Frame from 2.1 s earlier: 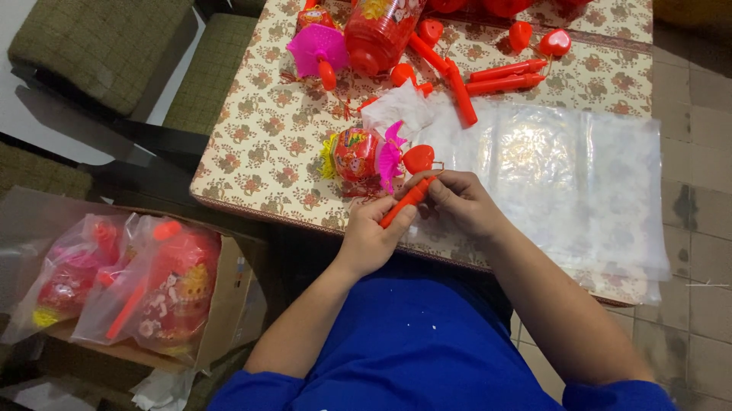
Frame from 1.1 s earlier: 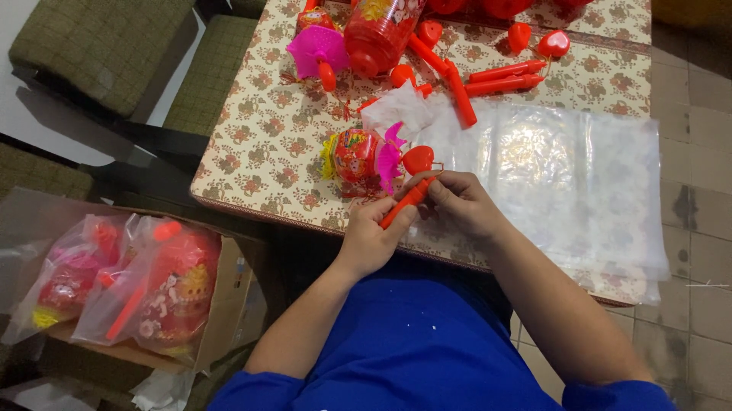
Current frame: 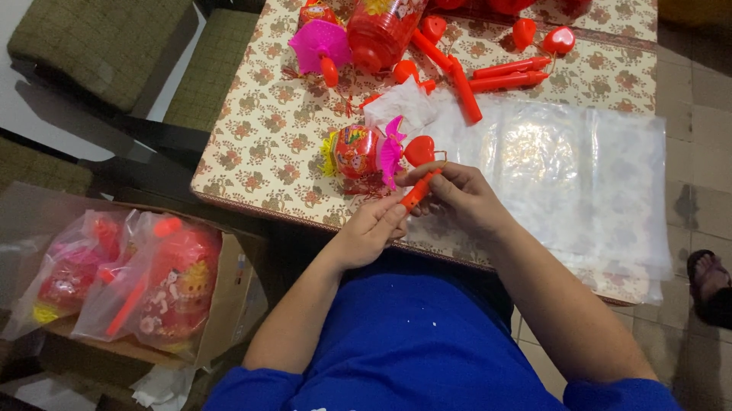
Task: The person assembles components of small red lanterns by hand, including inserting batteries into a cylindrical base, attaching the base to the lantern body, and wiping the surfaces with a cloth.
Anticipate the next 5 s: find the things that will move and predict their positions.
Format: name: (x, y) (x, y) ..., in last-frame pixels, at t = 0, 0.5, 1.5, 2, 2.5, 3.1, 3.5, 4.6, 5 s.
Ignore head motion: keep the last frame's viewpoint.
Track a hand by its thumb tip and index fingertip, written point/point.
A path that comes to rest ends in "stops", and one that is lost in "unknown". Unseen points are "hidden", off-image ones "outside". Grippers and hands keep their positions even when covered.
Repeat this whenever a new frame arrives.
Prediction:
left hand: (407, 204)/(412, 233) (408, 204)/(413, 230) (409, 207)/(413, 232) (408, 205)/(413, 232) (409, 205)/(414, 231) (409, 204)/(414, 229) (410, 203)/(413, 230) (406, 202)/(415, 225) (405, 207)/(418, 198)
right hand: (426, 170)/(407, 172) (426, 177)/(416, 175) (429, 180)/(416, 174) (430, 177)/(416, 173) (425, 178)/(421, 174) (428, 177)/(422, 175) (428, 178)/(423, 174) (438, 159)/(429, 153) (464, 144)/(447, 151)

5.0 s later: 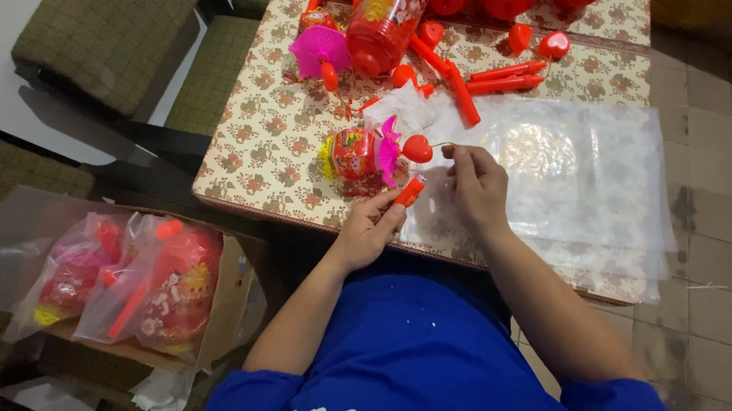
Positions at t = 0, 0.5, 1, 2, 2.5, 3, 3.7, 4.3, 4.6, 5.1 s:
red tube handle: (405, 198) (405, 202) (405, 211) (377, 195) (377, 197) (371, 195) (376, 204) stops
pair of blue batteries: hidden hidden hidden hidden hidden hidden (460, 166) (461, 180) stops
left hand: (403, 208)/(416, 199) (405, 208)/(411, 175) (413, 222)/(410, 201) (372, 197)/(383, 177) (379, 206)/(374, 189) (368, 202)/(371, 183) (381, 213)/(373, 202) (381, 205)/(371, 198) stops
right hand: (461, 146)/(445, 153) (455, 169)/(435, 163) (436, 178)/(411, 195) (411, 208)/(399, 201) (412, 205)/(402, 201) (413, 205)/(405, 204) (448, 172)/(453, 164) (442, 189)/(445, 173) stops

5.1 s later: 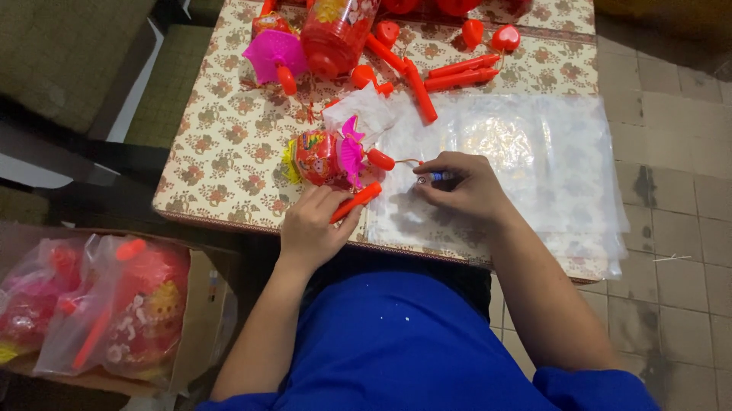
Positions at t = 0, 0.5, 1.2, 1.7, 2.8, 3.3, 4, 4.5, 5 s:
red tube handle: (356, 202) (354, 203) (352, 204) (353, 213) (353, 213) (353, 213) (369, 211) (363, 206) (394, 206)
small red lantern with pink canopy: (324, 156) (324, 156) (324, 156) (336, 156) (240, 161) (244, 156) (233, 159) stops
pair of blue batteries: (432, 178) (430, 184) (431, 184) (429, 188) (353, 164) (354, 168) (348, 171) stops
white wiping cloth: (360, 112) (360, 112) (360, 112) (360, 112) (360, 112) (360, 112) (351, 121) (385, 93) (415, 185)
left hand: (360, 205)/(349, 201) (359, 205)/(349, 201) (357, 206)/(341, 190) (363, 185)/(342, 120) (275, 161)/(214, 126) (273, 162)/(219, 126) (369, 226)/(370, 204) (358, 207)/(359, 185) (379, 207)/(385, 193)
right hand: (415, 190)/(415, 171) (432, 192)/(430, 180) (423, 199)/(425, 175) (423, 197)/(423, 183) (340, 174)/(352, 174) (346, 182)/(349, 166) (365, 148)/(365, 138) (401, 109)/(401, 108) (416, 214)/(418, 202)

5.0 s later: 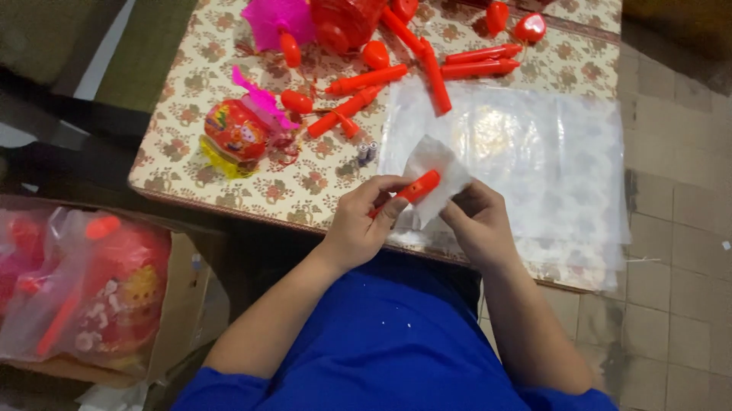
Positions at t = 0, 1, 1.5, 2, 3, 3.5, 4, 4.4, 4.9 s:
red tube handle: (408, 193) (409, 185) (420, 196) (420, 194) (428, 190) (439, 188) (439, 187) (449, 182) (403, 199)
white wiping cloth: (435, 174) (434, 190) (435, 202) (438, 196) (425, 200) (428, 198) (421, 212) (429, 207) (434, 211)
left hand: (404, 196)/(410, 182) (399, 188)/(410, 174) (411, 202)/(421, 184) (412, 205)/(421, 185) (413, 209)/(418, 189) (415, 215)/(419, 210) (415, 219)/(421, 202) (412, 222)/(424, 200) (398, 203)/(400, 181)
right hand: (433, 204)/(436, 192) (438, 198)/(431, 198) (437, 206)/(433, 202) (447, 198)/(444, 195) (438, 198)/(433, 203) (449, 192)/(446, 208) (428, 203)/(433, 191) (447, 202)/(437, 190) (440, 193)/(422, 222)

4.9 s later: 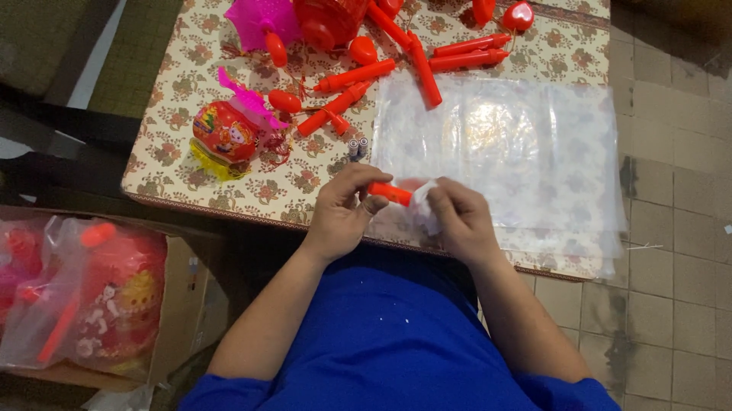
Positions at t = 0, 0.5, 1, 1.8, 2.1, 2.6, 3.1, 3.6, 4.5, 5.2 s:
red tube handle: (396, 195) (395, 198) (403, 200) (394, 191) (402, 189) (423, 180) (424, 185) (427, 193) (382, 182) (369, 189)
white wiping cloth: (426, 207) (416, 210) (432, 193) (423, 197) (432, 186) (440, 173) (444, 176) (430, 182) (410, 201) (457, 169)
left hand: (388, 200)/(389, 178) (405, 209)/(397, 184) (404, 212)/(400, 186) (390, 192)/(379, 177) (375, 180)/(368, 197) (403, 205)/(387, 194) (403, 210)/(390, 201) (404, 208)/(394, 197) (368, 179)/(371, 158) (335, 169)/(344, 150)
right hand: (429, 188)/(413, 218) (409, 200)/(409, 187) (440, 184)/(436, 182) (424, 195)/(419, 179) (438, 190)/(437, 171) (464, 186)/(449, 166) (462, 190)/(450, 193) (427, 199)/(432, 191) (415, 209)/(421, 227) (461, 181)/(458, 167)

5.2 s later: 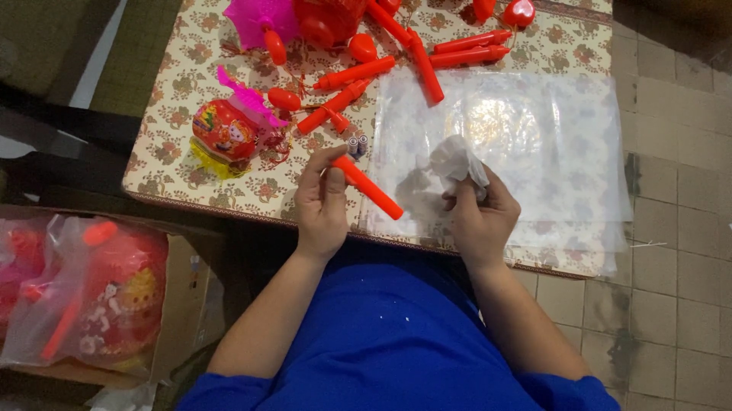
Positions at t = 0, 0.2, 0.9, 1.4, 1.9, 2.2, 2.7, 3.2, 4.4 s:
red tube handle: (368, 187) (379, 188) (415, 160) (422, 180) (421, 180) (409, 167) (441, 183) (450, 174) (402, 195)
small red lantern with pink canopy: (228, 129) (228, 129) (228, 129) (228, 129) (228, 129) (228, 129) (228, 129) (228, 129) (247, 141)
white wiping cloth: (457, 167) (405, 189) (408, 194) (438, 184) (470, 161) (468, 147) (453, 128) stops
left hand: (334, 167)/(343, 148) (356, 176)/(366, 160) (398, 196)/(396, 172) (407, 202)/(413, 183) (403, 204)/(407, 182) (390, 195)/(386, 171) (409, 206)/(411, 183) (325, 142)/(350, 117) (373, 201)/(371, 179)
right hand: (462, 179)/(458, 164) (414, 211)/(396, 193) (415, 200)/(423, 185) (441, 179)/(453, 174) (459, 168)/(472, 172) (450, 167)/(464, 157) (438, 187)/(432, 173) (448, 174)/(435, 167) (406, 200)/(408, 185)

